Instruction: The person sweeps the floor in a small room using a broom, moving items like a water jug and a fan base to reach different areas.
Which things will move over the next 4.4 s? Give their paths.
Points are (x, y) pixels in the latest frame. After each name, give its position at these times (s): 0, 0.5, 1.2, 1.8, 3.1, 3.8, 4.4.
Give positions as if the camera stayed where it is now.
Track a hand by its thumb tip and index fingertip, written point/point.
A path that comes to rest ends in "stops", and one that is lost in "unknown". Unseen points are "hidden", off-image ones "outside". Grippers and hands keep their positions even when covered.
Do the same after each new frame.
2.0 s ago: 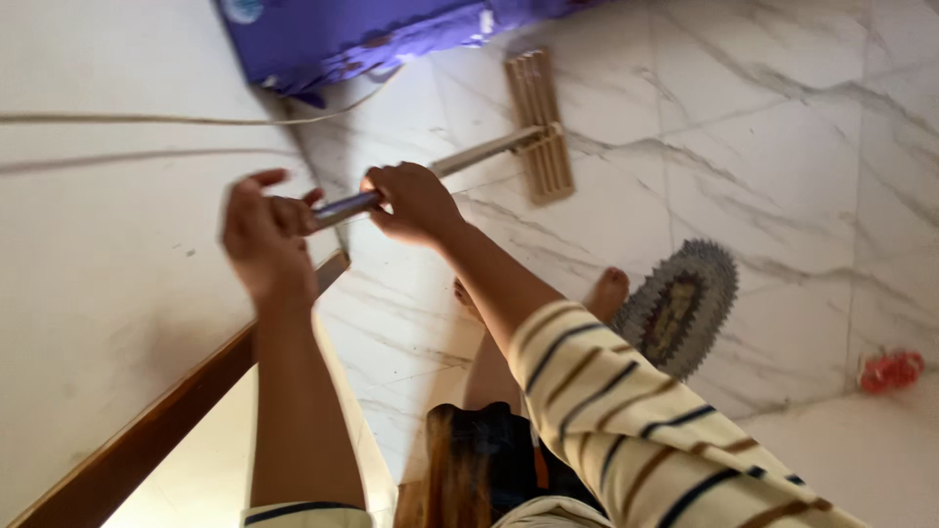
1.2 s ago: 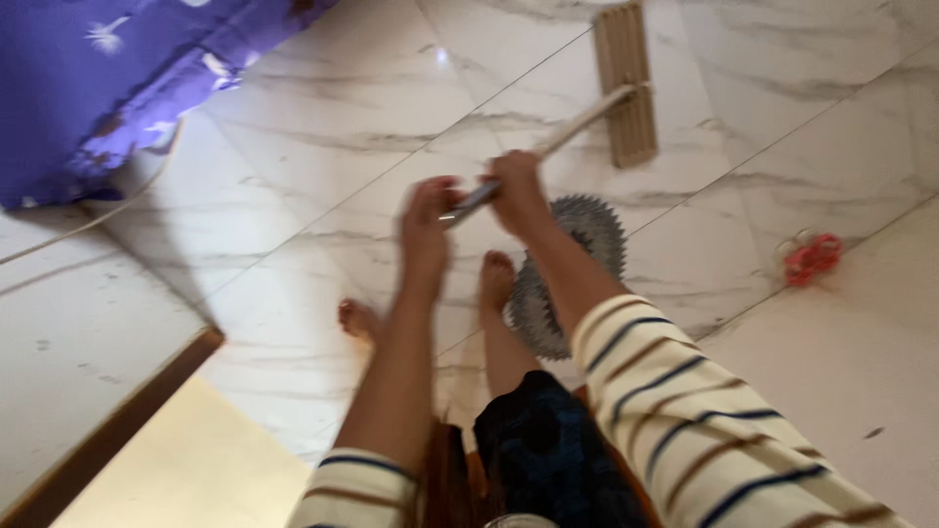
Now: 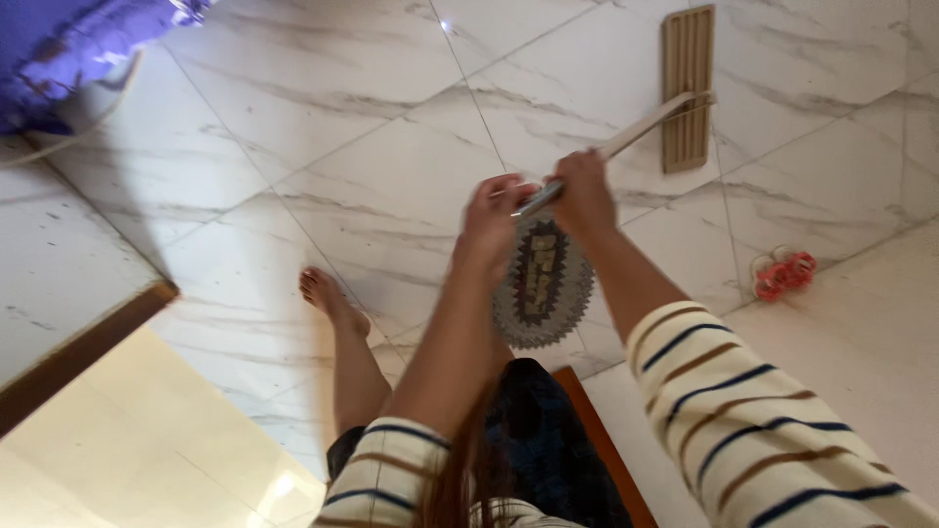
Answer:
beige flat mop with metal handle: (634, 132) (507, 154) (471, 155) outside (155, 310) (229, 327) (230, 340)
left hand: (514, 183)/(520, 181) (286, 204)/(285, 192) (332, 225)/(322, 207) outside (89, 463)/(117, 446) outside outside
right hand: (547, 194)/(555, 187) (408, 203)/(409, 190) (417, 197)/(426, 197) (36, 438)/(43, 427) (190, 375)/(211, 324) (289, 436)/(311, 395) (299, 444)/(310, 401)

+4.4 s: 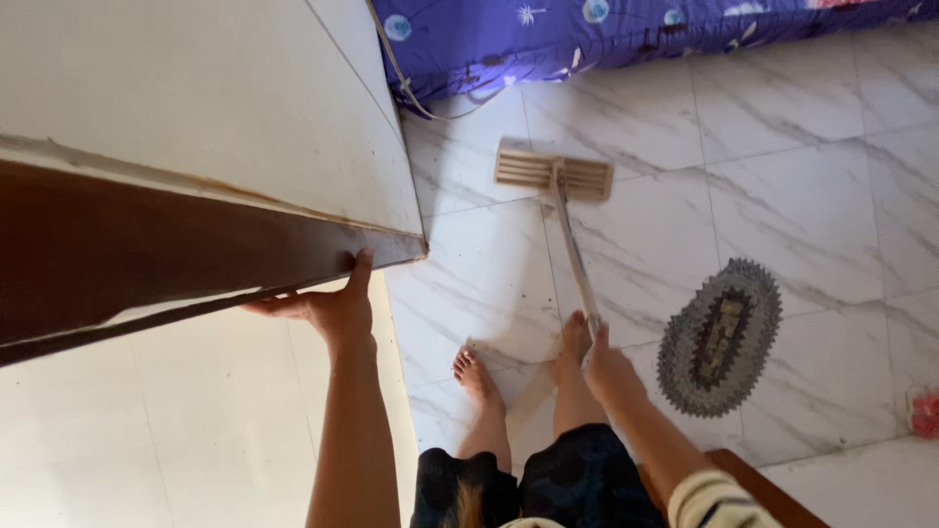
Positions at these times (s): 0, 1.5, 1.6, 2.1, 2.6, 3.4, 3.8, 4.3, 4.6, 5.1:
beige flat mop with metal handle: (569, 243) (495, 260) (485, 230) (486, 284) (494, 222) (504, 291) (453, 227) (467, 282) (473, 250) (482, 250)
left hand: (361, 246)/(228, 292) (366, 253)/(238, 292) (364, 254)/(237, 293) (366, 256)/(244, 320) (365, 250)/(238, 293) (370, 348)/(305, 355) (391, 318)/(345, 313) (378, 327)/(349, 322) (379, 324)/(354, 319) (395, 318)/(373, 312)
right hand: (594, 348)/(610, 316) (527, 355)/(537, 319) (511, 318)/(520, 282) (529, 364)/(563, 330) (553, 319)/(548, 276) (589, 396)/(581, 348) (492, 306)/(493, 270) (511, 371)/(515, 336) (525, 337)/(525, 307) (513, 341)/(521, 309)

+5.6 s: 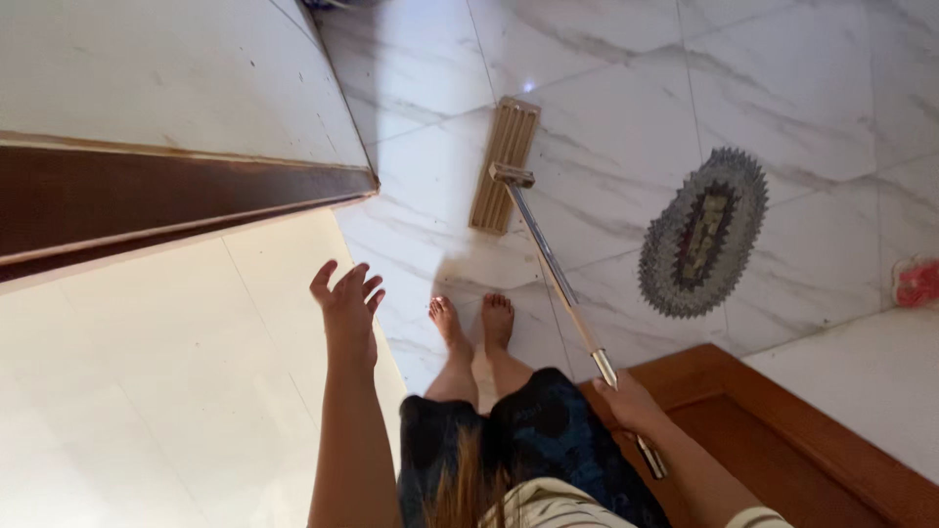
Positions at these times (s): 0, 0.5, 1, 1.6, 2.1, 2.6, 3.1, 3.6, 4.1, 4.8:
beige flat mop with metal handle: (544, 252) (496, 139) (510, 289) (544, 281) (576, 250) (522, 386) (617, 334) (581, 348) (631, 335) (627, 346)
left hand: (360, 272)/(334, 266) (408, 261)/(388, 243) (345, 281)/(337, 263) (390, 287)/(389, 270) (421, 287)/(419, 271) (445, 336)/(445, 319) (481, 343)/(478, 322) (473, 326)/(469, 308) (481, 343)/(480, 327) (486, 317)/(485, 299)
right hand: (592, 383)/(601, 377) (495, 226)/(497, 242) (508, 416)/(517, 425) (527, 404)/(526, 418) (544, 334)/(535, 354) (469, 482)/(463, 480) (563, 393)/(538, 411) (519, 416)/(495, 433) (551, 404)/(581, 392) (554, 428)/(588, 402)

